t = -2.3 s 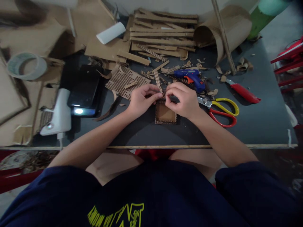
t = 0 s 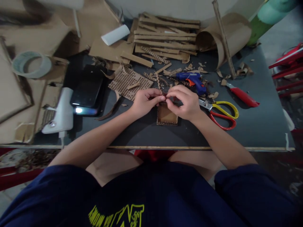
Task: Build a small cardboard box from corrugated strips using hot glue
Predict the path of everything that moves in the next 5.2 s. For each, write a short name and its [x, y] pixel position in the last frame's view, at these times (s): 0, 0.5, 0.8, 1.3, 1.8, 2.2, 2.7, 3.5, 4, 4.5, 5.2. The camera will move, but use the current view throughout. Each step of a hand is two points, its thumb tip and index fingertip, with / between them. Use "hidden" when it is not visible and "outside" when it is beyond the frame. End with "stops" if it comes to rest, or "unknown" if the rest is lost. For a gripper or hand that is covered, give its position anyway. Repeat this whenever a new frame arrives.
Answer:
right hand: [168, 100]/[166, 99] [166, 97]/[165, 99] [167, 98]/[164, 98] [169, 98]/[166, 100] [168, 99]/[167, 101] [169, 97]/[165, 95] [169, 97]/[165, 98] [169, 97]/[168, 99] [169, 96]/[168, 99] [167, 96]/[163, 92] [171, 96]/[167, 97]

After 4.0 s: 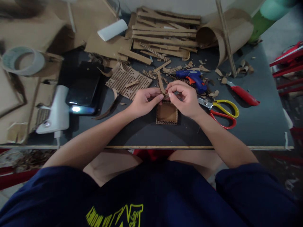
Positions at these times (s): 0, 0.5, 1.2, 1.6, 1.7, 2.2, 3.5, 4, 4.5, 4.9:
narrow corrugated cardboard strip: [162, 88] [163, 89] [163, 93] [160, 93] [160, 94] [160, 97] [164, 95] [166, 95] [170, 102] [166, 96]
left hand: [167, 96]/[165, 99] [168, 95]/[163, 97] [166, 99]/[163, 102] [162, 100]/[161, 106] [160, 100]/[159, 107] [158, 99]/[155, 108] [161, 98]/[161, 95] [163, 99]/[164, 99] [166, 106]/[167, 104] [163, 101]/[163, 99]
right hand: [168, 94]/[168, 97] [167, 95]/[162, 90] [171, 95]/[166, 95] [166, 98]/[160, 93] [166, 98]/[160, 95] [165, 96]/[162, 99] [167, 95]/[165, 100] [171, 94]/[170, 102] [175, 101]/[180, 107] [167, 99]/[169, 97]

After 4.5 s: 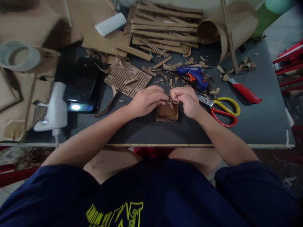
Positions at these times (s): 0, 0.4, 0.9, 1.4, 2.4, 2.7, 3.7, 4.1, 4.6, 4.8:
narrow corrugated cardboard strip: [170, 100] [166, 93] [163, 92] [165, 92] [162, 93] [163, 94] [166, 94] stops
left hand: [166, 104]/[167, 102] [163, 98]/[163, 96] [166, 99]/[158, 95] [162, 94]/[161, 92] [167, 100]/[157, 97] [165, 98]/[157, 99] [166, 104]/[157, 101] stops
right hand: [175, 98]/[180, 104] [167, 96]/[169, 94] [165, 94]/[163, 94] [166, 92]/[165, 93] [165, 94]/[162, 95] [165, 96]/[163, 96] [164, 101]/[164, 98] stops

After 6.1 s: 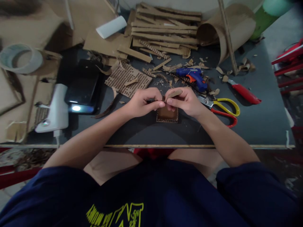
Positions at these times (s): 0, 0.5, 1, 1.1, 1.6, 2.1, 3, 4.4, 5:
narrow corrugated cardboard strip: [168, 96] [166, 99] [163, 95] [163, 95] [163, 95] [164, 96] [165, 104] [163, 96] [169, 100]
left hand: [166, 105]/[158, 108] [166, 105]/[160, 109] [165, 105]/[162, 98] [164, 104]/[161, 98] [168, 102]/[159, 99] [163, 99]/[156, 101] [166, 109]/[159, 111] [163, 98]/[166, 94] [165, 102]/[164, 98]
right hand: [166, 103]/[164, 103] [168, 100]/[168, 104] [164, 99]/[164, 94] [164, 99]/[163, 95] [166, 95]/[163, 97] [165, 95]/[163, 97] [166, 99]/[169, 106] [169, 98]/[163, 91] [175, 102]/[177, 104]

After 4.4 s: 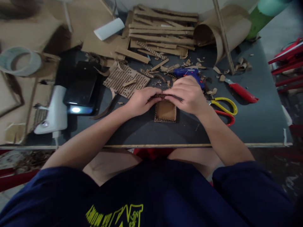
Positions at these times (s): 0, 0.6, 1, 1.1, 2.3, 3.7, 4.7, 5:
narrow corrugated cardboard strip: [161, 96] [167, 100] [166, 98] [164, 97] [159, 91] [158, 95] [157, 95] [156, 93]
small square cardboard box: [166, 111] [166, 111] [163, 110] [163, 109] [160, 104] [158, 106] stops
left hand: [161, 98]/[164, 95] [163, 102]/[162, 98] [161, 98]/[161, 97] [159, 96]/[160, 97] [151, 96]/[150, 95] [160, 98]/[162, 91] [159, 100]/[159, 92] [159, 103]/[158, 87]
right hand: [167, 98]/[161, 92] [173, 102]/[175, 104] [170, 101]/[173, 102] [168, 99]/[171, 100] [168, 91]/[164, 90] [167, 92]/[162, 91] [165, 94]/[162, 92] [165, 94]/[162, 92]

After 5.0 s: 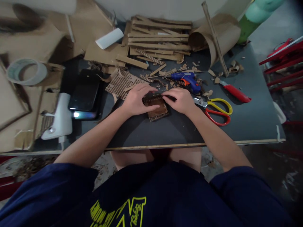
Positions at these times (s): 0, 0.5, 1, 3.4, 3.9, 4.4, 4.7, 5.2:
narrow corrugated cardboard strip: [155, 96] [155, 98] [157, 98] [151, 93] [150, 90] [153, 96] stops
red and yellow handled scissors: [210, 108] [210, 108] [210, 108] [170, 112] [194, 108] [217, 103] [209, 108] [209, 108]
blue hot glue gun: [188, 79] [188, 79] [188, 79] [188, 79] [188, 79] [188, 79] [188, 79] [193, 72]
left hand: [159, 106]/[157, 91] [158, 102]/[158, 98] [158, 102]/[161, 94] [157, 90]/[158, 95] [155, 87]/[156, 92] [155, 99]/[154, 96] stops
right hand: [164, 97]/[161, 95] [163, 97]/[161, 97] [164, 96]/[161, 96] [173, 118]/[188, 124] unknown

